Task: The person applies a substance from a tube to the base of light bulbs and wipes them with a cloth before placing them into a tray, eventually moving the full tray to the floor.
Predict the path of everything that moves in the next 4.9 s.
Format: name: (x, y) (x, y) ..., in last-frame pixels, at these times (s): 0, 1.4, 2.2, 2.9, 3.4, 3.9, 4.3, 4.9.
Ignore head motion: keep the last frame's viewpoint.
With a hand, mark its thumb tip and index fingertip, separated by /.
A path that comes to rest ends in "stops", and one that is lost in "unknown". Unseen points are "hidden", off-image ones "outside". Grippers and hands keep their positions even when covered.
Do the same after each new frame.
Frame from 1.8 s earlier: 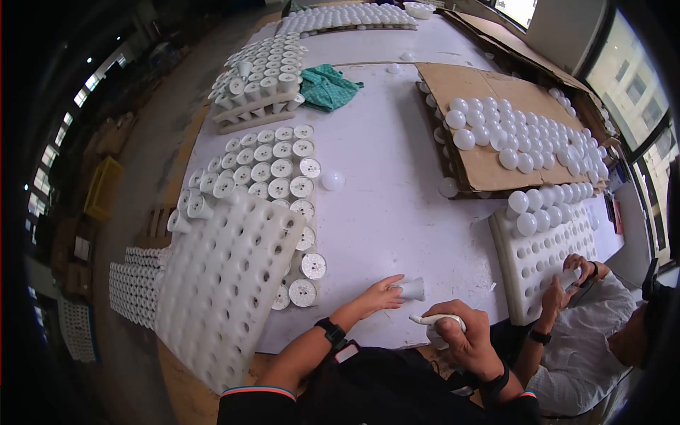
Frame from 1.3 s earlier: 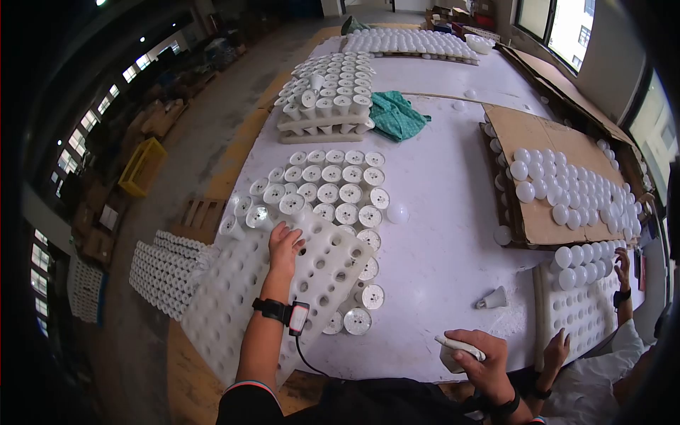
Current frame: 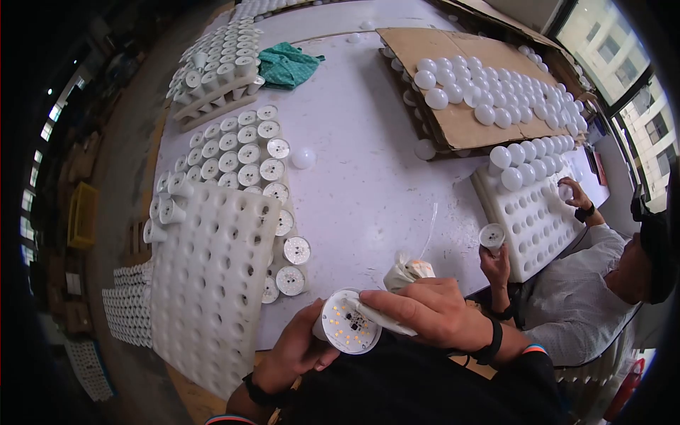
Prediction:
white adhesive tube: (391, 317) (398, 321) (425, 287) (345, 280) (403, 311) (398, 313) (400, 314) (403, 324)
white LED bulb body: (346, 322) (351, 317) (415, 212) stops
white LED bulb body: (171, 212) (171, 212) (171, 212) (204, 253) (342, 313) (358, 324) (354, 316) (352, 323)
left hand: (313, 296)/(351, 310) (313, 339)/(311, 332) (358, 244)/(361, 235) (191, 254)/(222, 242) (301, 292)/(343, 302) (319, 298)/(356, 321) (312, 309)/(334, 292) (322, 345)/(322, 341)
right hand: (387, 317)/(371, 290) (386, 327)/(387, 311) (421, 286)/(417, 269) (335, 273)/(346, 261) (394, 312)/(381, 281) (405, 317)/(383, 284) (402, 317)/(389, 290) (397, 330)/(399, 313)

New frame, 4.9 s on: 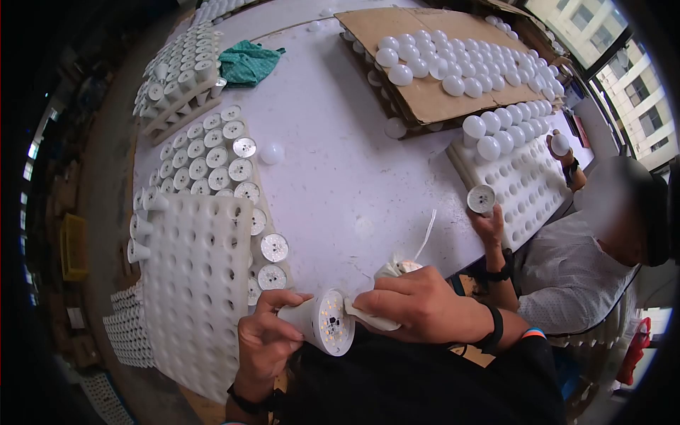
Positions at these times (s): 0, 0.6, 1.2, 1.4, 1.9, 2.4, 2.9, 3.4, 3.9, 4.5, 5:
white adhesive tube: (378, 316) (440, 286) (375, 264) (320, 275) (300, 278) (356, 305) (370, 316) (365, 314) (374, 310) (377, 316) (425, 290)
white LED bulb body: (318, 321) (357, 257) (447, 216) (447, 216) (447, 216) (447, 216) (447, 216) (447, 216) (447, 216) (447, 216) hidden
white LED bulb body: (137, 252) (137, 252) (137, 252) (137, 252) (167, 271) (291, 316) (323, 329) (325, 326) (326, 319) (325, 322) (345, 254)
left hand: (298, 344)/(297, 341) (335, 260)/(342, 255) (221, 251)/(226, 249) (142, 268)/(139, 269) (188, 276)/(165, 262) (259, 299)/(303, 298) (293, 297)/(333, 312) (294, 295)/(332, 315) (286, 309)/(312, 294) (299, 343)/(297, 333) (326, 260)/(338, 253)
right hand: (374, 322)/(371, 305) (422, 297)/(416, 279) (363, 272)/(350, 249) (317, 280)/(309, 265) (296, 286)/(281, 262) (349, 309)/(329, 284) (368, 317)/(345, 292) (374, 315)/(341, 286) (380, 311)/(352, 285) (373, 316)/(363, 301) (413, 293)/(408, 281)

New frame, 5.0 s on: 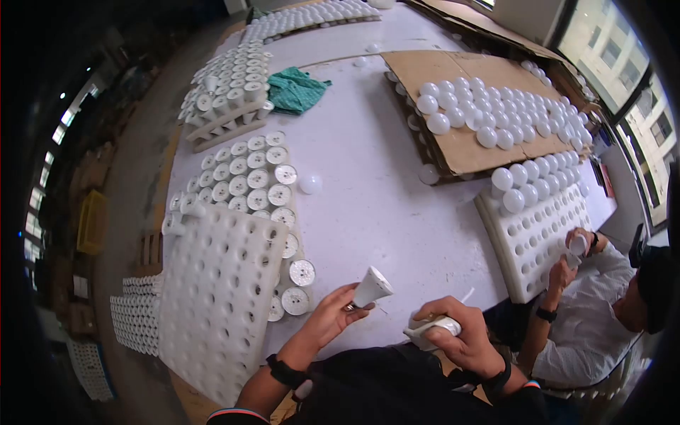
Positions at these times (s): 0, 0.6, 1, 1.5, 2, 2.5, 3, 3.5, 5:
white adhesive tube: (433, 328) (395, 305) (325, 297) (357, 307) (382, 337) (385, 341) (386, 339) (396, 344) (353, 285)
white LED bulb body: (370, 289) (416, 228) (416, 228) (416, 228) (416, 228) (416, 228) (416, 228) (416, 228) hidden
white LED bulb body: (173, 225) (173, 225) (172, 227) (270, 295) (344, 339) (348, 344) (345, 336) (345, 342) (378, 231)
white LED bulb body: (192, 205) (192, 205) (192, 205) (192, 205) (192, 205) (192, 205) (192, 205) (192, 205) (246, 276)
left hand: (350, 291)/(361, 287) (260, 256)/(270, 257) (181, 227)/(175, 224) (246, 292)/(284, 292) (315, 314)/(348, 332) (316, 322)/(347, 341) (312, 348)/(320, 319) (326, 365)/(312, 361) (235, 275)/(275, 274)
right hand: (423, 330)/(421, 319) (389, 306)/(384, 291) (322, 297)/(320, 281) (351, 313)/(341, 290) (381, 338)/(365, 314) (387, 342)/(367, 316) (389, 340)/(387, 328) (379, 351)/(384, 337) (349, 286)/(344, 265)

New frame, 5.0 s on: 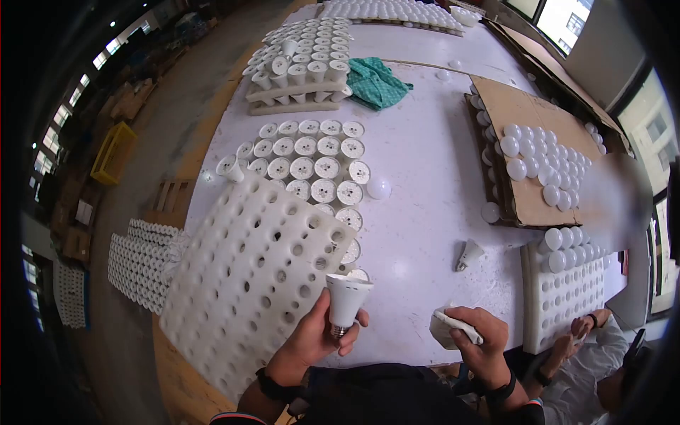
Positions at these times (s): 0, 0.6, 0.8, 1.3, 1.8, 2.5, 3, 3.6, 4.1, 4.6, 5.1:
white adhesive tube: (455, 327) (477, 372) (475, 375) (472, 378) (471, 376) (470, 388) (510, 368) (457, 341) (441, 321) (479, 364) (473, 383)
white LED bulb body: (345, 302) (444, 373) (443, 378) (444, 382) (461, 381) (454, 393) (429, 299) (508, 270) stops
white LED bulb body: (229, 169) (229, 169) (229, 169) (229, 169) (229, 169) (229, 169) (229, 169) (229, 169) (241, 175) (411, 350) (429, 379)
left hand: (315, 289)/(356, 292) (408, 343)/(430, 358) (407, 348)/(428, 364) (408, 351)/(425, 368) (411, 381)/(420, 352) (402, 398)/(393, 398) (416, 301)/(415, 295) (241, 199)/(238, 195) (255, 178)/(235, 168) (384, 345)/(411, 338) (404, 354)/(426, 367)
right hand: (447, 326)/(453, 308) (466, 371)/(480, 351) (465, 373)/(479, 355) (465, 377)/(476, 359) (472, 377)/(479, 363) (455, 394)/(465, 379) (497, 375)/(500, 357) (452, 340)/(449, 327) (434, 321)/(434, 304) (462, 367)/(476, 347) (463, 379)/(475, 364)

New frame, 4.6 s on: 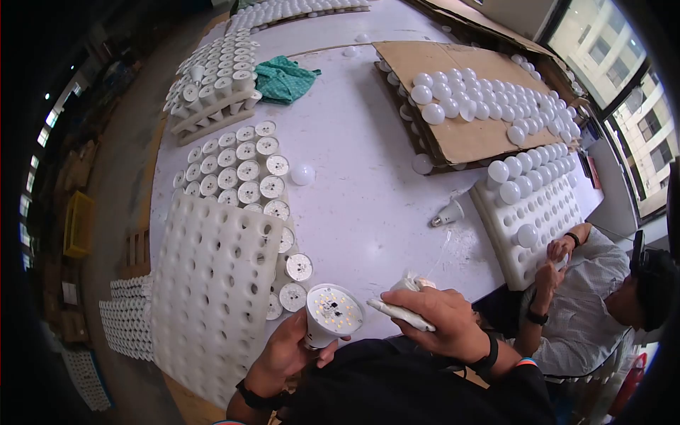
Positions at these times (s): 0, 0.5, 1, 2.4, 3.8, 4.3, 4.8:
white adhesive tube: (406, 313) (409, 336) (405, 336) (464, 321) (323, 419) outside outside
white foam tray with holes: (211, 292) (211, 292) (211, 292) (211, 292) outside outside hidden
white LED bulb body: (331, 313) (364, 340) (363, 344) (370, 284) hidden hidden hidden
left hand: (295, 311)/(338, 303) (326, 318)/(362, 329) (330, 322)/(364, 332) (353, 285)/(363, 284) outside outside outside
right hand: (393, 321)/(387, 294) (403, 335)/(393, 314) (405, 336)/(390, 314) (449, 327)/(450, 316) (311, 422)/(301, 422) outside outside

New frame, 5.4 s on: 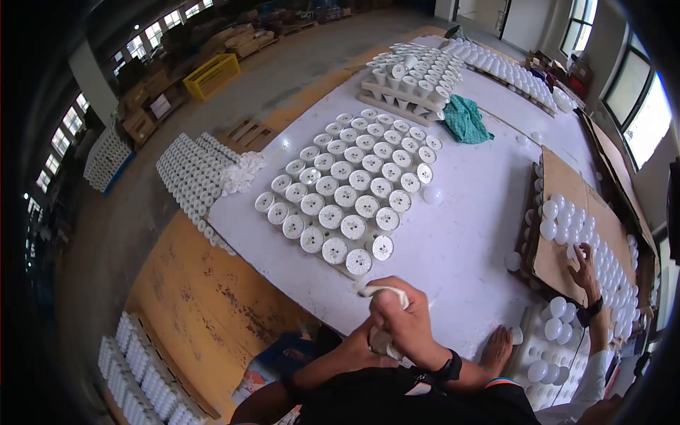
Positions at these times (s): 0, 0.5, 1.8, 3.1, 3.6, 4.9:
white adhesive tube: (386, 313) (368, 261) (470, 296) (463, 294) (483, 292) (450, 290)
white LED bulb body: (358, 262) (358, 262) (364, 275) (383, 290) (435, 211) (372, 302)
left hand: (399, 365)/(394, 315) (353, 295)/(357, 287) (369, 293)/(367, 271) (372, 261)/(388, 282) (439, 198)/(424, 188) (366, 283)/(376, 293)
right hand: (379, 290)/(364, 290) (370, 241)/(372, 227) (459, 296)/(465, 280) (449, 292)/(462, 273) (474, 288)/(481, 279) (438, 287)/(444, 276)

